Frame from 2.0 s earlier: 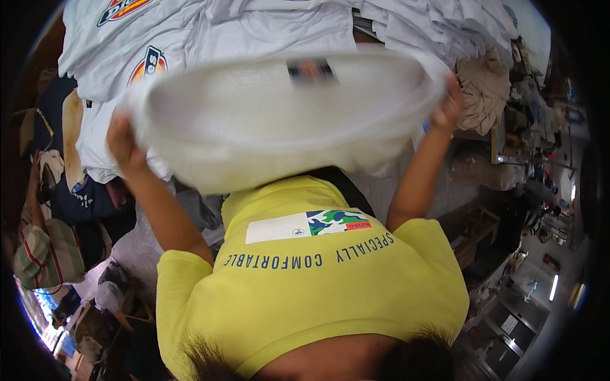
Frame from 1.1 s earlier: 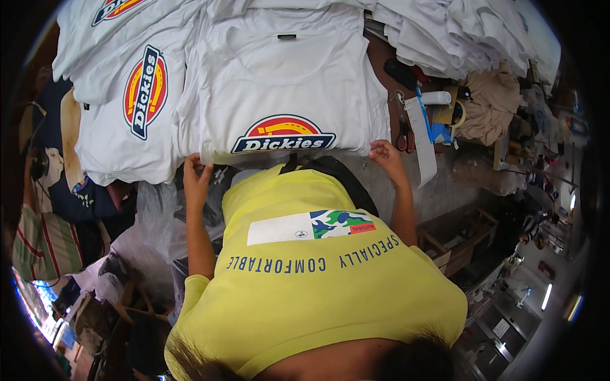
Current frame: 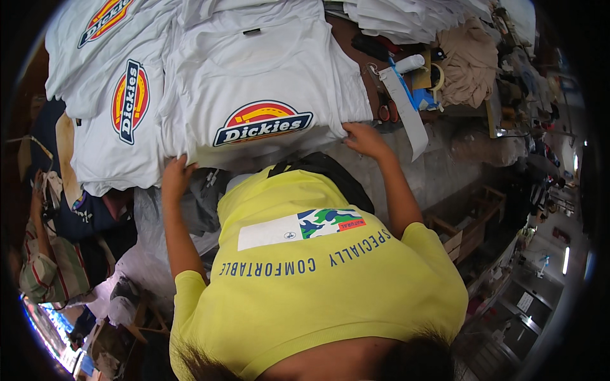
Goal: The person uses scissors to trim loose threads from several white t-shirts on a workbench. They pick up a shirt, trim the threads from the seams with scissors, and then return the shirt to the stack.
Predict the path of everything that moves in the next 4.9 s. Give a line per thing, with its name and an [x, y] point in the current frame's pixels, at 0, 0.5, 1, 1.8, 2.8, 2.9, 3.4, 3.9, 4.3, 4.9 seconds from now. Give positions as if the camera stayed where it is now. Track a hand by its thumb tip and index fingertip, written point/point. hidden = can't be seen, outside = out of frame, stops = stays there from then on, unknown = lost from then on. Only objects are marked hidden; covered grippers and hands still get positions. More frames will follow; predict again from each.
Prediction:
white sleeveless Dickies shirt: [263, 103] [263, 103] [260, 107] [269, 118] [254, 143] [252, 145] [265, 98] stops
left hand: [195, 165]/[186, 160] [174, 163]/[171, 165] [174, 164]/[168, 170] [183, 174]/[177, 177] [128, 199]/[126, 178] [107, 162]/[115, 141] [179, 48]/[187, 51] [240, 107]/[228, 85] [204, 51]/[194, 36] [198, 36]/[189, 35]
right hand: [348, 140]/[345, 129] [358, 136]/[359, 126] [357, 143]/[364, 134] [372, 138]/[373, 137] [439, 117]/[423, 99] [457, 101]/[439, 91] [323, 15]/[313, 20] [289, 96]/[286, 72] [301, 36]/[300, 20] [298, 20]/[305, 15]

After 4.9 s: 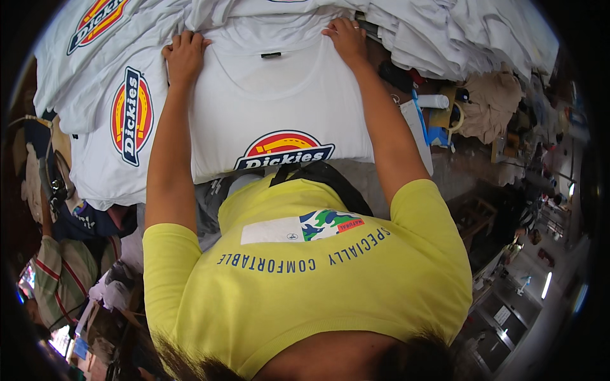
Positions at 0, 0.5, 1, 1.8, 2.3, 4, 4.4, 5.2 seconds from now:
white sleeveless Dickies shirt: [279, 116] [304, 117] [314, 119] [306, 122] [301, 118] [253, 118] [248, 124] [256, 117]
left hand: [208, 41]/[198, 38] [303, 34]/[308, 26] [351, 42]/[341, 33] [286, 54]/[289, 47] [282, 54]/[275, 39] [210, 177]/[202, 172] [208, 187]/[200, 183] [249, 200]/[253, 190]
right hand: [323, 32]/[330, 26] [381, 139]/[381, 136] [363, 164]/[368, 161] [354, 168]/[361, 163] [360, 169]/[365, 167] [195, 64]/[185, 57] [205, 51]/[200, 48] [285, 60]/[280, 51]

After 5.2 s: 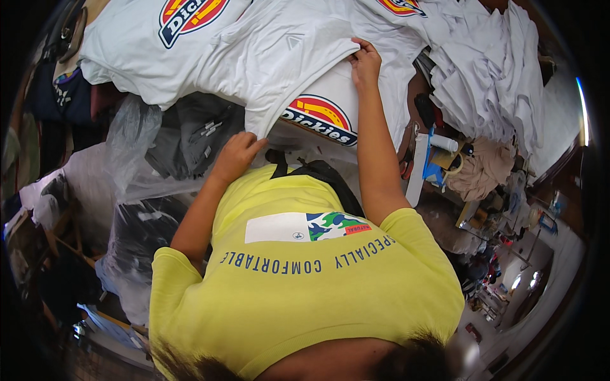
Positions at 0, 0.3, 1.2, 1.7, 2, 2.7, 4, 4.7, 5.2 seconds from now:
white sleeveless Dickies shirt: [305, 76] [314, 85] [319, 84] [329, 95] [397, 143] [468, 193] [549, 281] [531, 303] [552, 162]
left hand: [252, 151]/[264, 141] [221, 124]/[222, 110] [220, 120]/[220, 112] [210, 108]/[216, 103] [176, 17]/[186, 7] unknown
right hand: [352, 48]/[353, 39] [340, 49]/[350, 29] [382, 151]/[392, 145] [364, 169]/[365, 167] [430, 183]/[428, 172] [545, 186]/[556, 176] [504, 263]/[515, 256] [563, 168]/[566, 152] [510, 77]/[516, 78]

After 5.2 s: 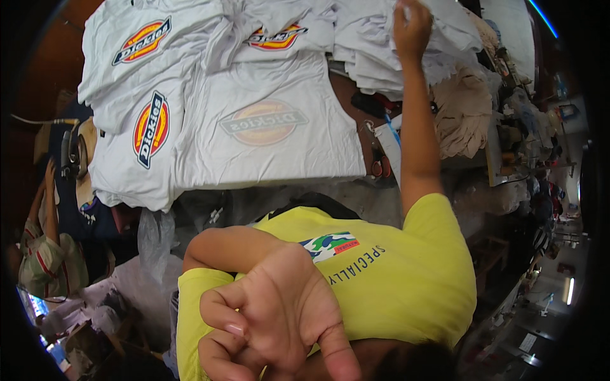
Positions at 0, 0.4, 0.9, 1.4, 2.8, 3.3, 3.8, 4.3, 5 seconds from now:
white sleeveless Dickies shirt: [400, 29] [342, 29] hidden hidden hidden hidden hidden hidden hidden
inside-out white Dickies shirt: [267, 124] [267, 124] [263, 129] [260, 134] [258, 126] [255, 126] [252, 129] [254, 121] [241, 111]
black and red handled scissors: [376, 154] [376, 154] [376, 154] [376, 154] [376, 154] [376, 154] [375, 148] [380, 149] [290, 167]
left hand: outside [313, 379]/outside [205, 153]/[184, 140] [188, 155]/[183, 148] [189, 166]/[174, 160] [128, 139]/[128, 140] [212, 168]/[215, 171] [201, 135]/[208, 137] [245, 155]/[242, 157]
right hand: [389, 11]/[395, 5] [344, 128]/[354, 118] [351, 137]/[359, 132] [365, 145]/[372, 144] [358, 171]/[354, 160] [332, 179]/[332, 174] [380, 160]/[384, 149] [378, 162]/[384, 148] [298, 186]/[298, 164]

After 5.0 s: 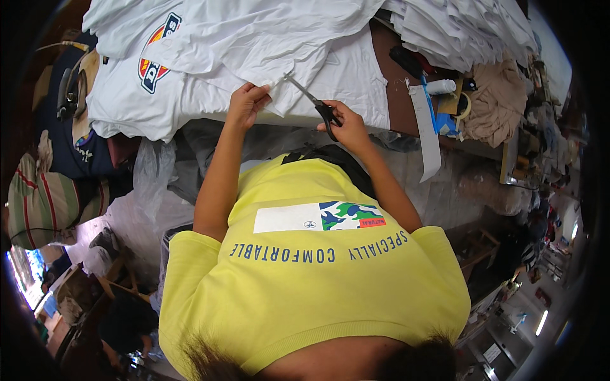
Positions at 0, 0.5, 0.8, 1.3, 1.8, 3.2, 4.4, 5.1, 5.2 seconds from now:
black and red handled scissors: [317, 104] [293, 102] [295, 104] [297, 100] [293, 98] [268, 86] [269, 76] [314, 106] [310, 105]
left hand: [266, 86]/[261, 87] [275, 91]/[272, 85] [279, 94]/[276, 89] [276, 92]/[272, 86] [275, 91]/[271, 83] [265, 84]/[260, 73] [270, 83]/[265, 74] [229, 87]/[229, 81] [235, 89]/[235, 84]
right hand: [321, 128]/[325, 104] [305, 127]/[313, 99] [313, 124]/[312, 107] [314, 128]/[318, 104] [315, 123]/[315, 105] [295, 118]/[306, 94] [294, 106]/[307, 85] [337, 129]/[344, 113] [336, 130]/[344, 111]

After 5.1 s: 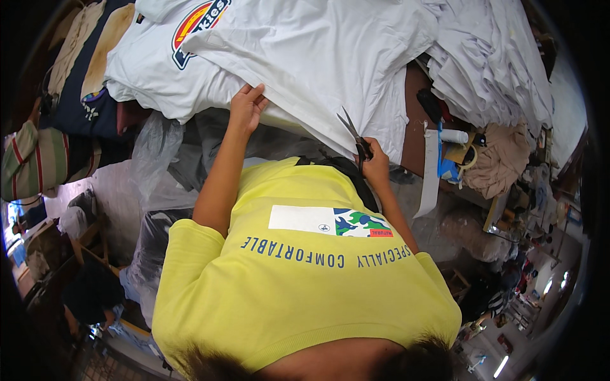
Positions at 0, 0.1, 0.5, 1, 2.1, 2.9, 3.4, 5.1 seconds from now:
inside-out white Dickies shirt: [315, 62] [313, 62] [314, 58] [312, 58] [312, 58] [311, 57] [311, 57] [307, 49]
black and red handled scissors: [357, 137] [357, 136] [325, 117] [311, 110] [313, 112] [304, 107] [299, 103] [295, 97]
left hand: [261, 85]/[262, 79] [267, 90]/[267, 84] [288, 104]/[287, 99] [288, 105]/[287, 99] [286, 102]/[283, 93] [281, 100]/[279, 91] [275, 97]/[271, 84] [260, 86]/[253, 71]
right hand: [353, 154]/[362, 140] [352, 154]/[363, 138] [326, 139]/[336, 116] [312, 134]/[323, 111] [313, 132]/[323, 114] [307, 131]/[317, 111] [300, 131]/[313, 105] [293, 119]/[306, 100]

